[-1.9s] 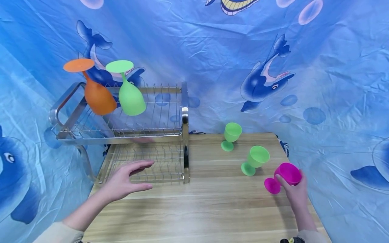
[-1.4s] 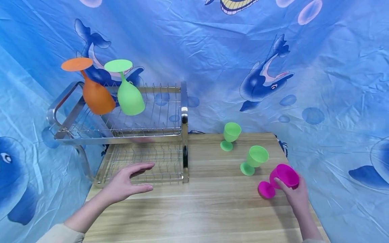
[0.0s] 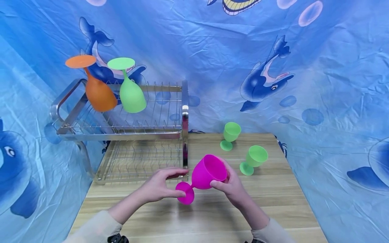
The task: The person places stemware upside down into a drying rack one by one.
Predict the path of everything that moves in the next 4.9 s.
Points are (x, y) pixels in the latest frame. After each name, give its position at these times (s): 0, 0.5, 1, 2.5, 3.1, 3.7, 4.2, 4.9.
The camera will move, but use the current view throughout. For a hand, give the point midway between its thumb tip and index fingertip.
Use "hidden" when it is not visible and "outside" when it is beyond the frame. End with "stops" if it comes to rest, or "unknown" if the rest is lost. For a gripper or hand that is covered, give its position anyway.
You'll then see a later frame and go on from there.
magenta plastic goblet: (204, 175) (197, 174) (194, 172) (180, 179) (189, 175) (181, 168) (170, 169) (162, 171)
left hand: (184, 184) (182, 186) (178, 185) (161, 190) (140, 167) (139, 173) (158, 160) (164, 164)
right hand: (207, 171) (200, 168) (199, 166) (188, 177) (201, 173) (193, 170) (181, 171) (172, 172)

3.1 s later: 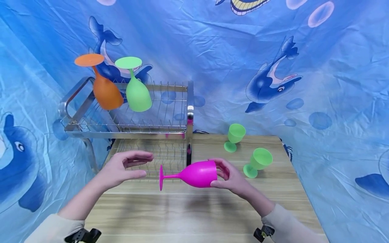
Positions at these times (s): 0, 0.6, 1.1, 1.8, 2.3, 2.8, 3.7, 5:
magenta plastic goblet: (193, 175) (186, 167) (175, 168) (167, 170) (163, 169) (156, 161) (151, 91) (165, 92)
left hand: (145, 165) (145, 171) (163, 159) (170, 163) (166, 162) (157, 152) (158, 83) (171, 87)
right hand: (206, 173) (198, 170) (186, 171) (177, 172) (173, 170) (169, 165) (193, 117) (186, 107)

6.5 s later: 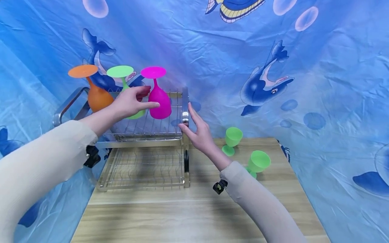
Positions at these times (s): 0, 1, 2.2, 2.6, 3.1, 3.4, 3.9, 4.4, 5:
green plastic goblet: (257, 164) (257, 164) (257, 164) (257, 164) (256, 162) (256, 162) (244, 163) (223, 173) (211, 173)
left hand: (151, 95) (135, 118) (140, 170) (152, 181) (157, 183) (158, 185) (163, 187) (177, 188) (193, 188)
right hand: (181, 113) (229, 129) (265, 162) (261, 162) (261, 161) (259, 160) (247, 161) (229, 169) (217, 169)

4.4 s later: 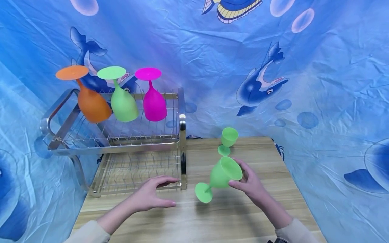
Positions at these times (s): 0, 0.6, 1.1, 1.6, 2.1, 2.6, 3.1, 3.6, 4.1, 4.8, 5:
green plastic goblet: (221, 177) (209, 178) (203, 177) (198, 179) (189, 185) (187, 187) (187, 186) (197, 178) (200, 168) (188, 172) (185, 174)
left hand: (174, 193) (190, 192) (189, 190) (181, 192) (171, 195) (168, 198) (168, 192) (150, 171) (152, 178) (179, 167) (182, 168)
right hand: (226, 172) (215, 173) (210, 172) (210, 172) (201, 181) (194, 186) (196, 183) (209, 174) (211, 166) (200, 173) (197, 174)

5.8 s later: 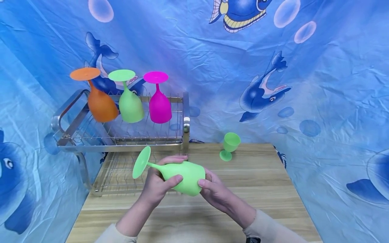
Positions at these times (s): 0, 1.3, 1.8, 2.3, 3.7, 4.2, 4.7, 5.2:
green plastic goblet: (178, 176) (129, 145) (94, 102) (87, 102) (90, 119) stops
left hand: (179, 170) (133, 132) (102, 91) (91, 93) (91, 110) (88, 111) (80, 115) (70, 120)
right hand: (188, 177) (192, 158) (192, 128) (187, 120) (182, 119) stops

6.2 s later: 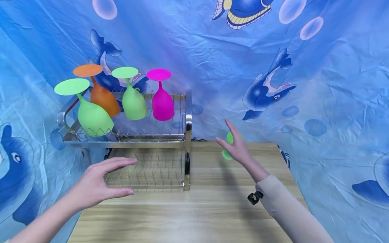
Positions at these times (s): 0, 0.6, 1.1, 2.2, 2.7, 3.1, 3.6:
green plastic goblet: (230, 144) (230, 144) (233, 143) (226, 147) (218, 162) (210, 173) (204, 177)
left hand: (131, 178) (151, 181) (156, 185) (159, 186) (170, 185) (184, 186) (190, 189)
right hand: (218, 129) (236, 139) (235, 141) (229, 145) (219, 160) (213, 169) (206, 172)

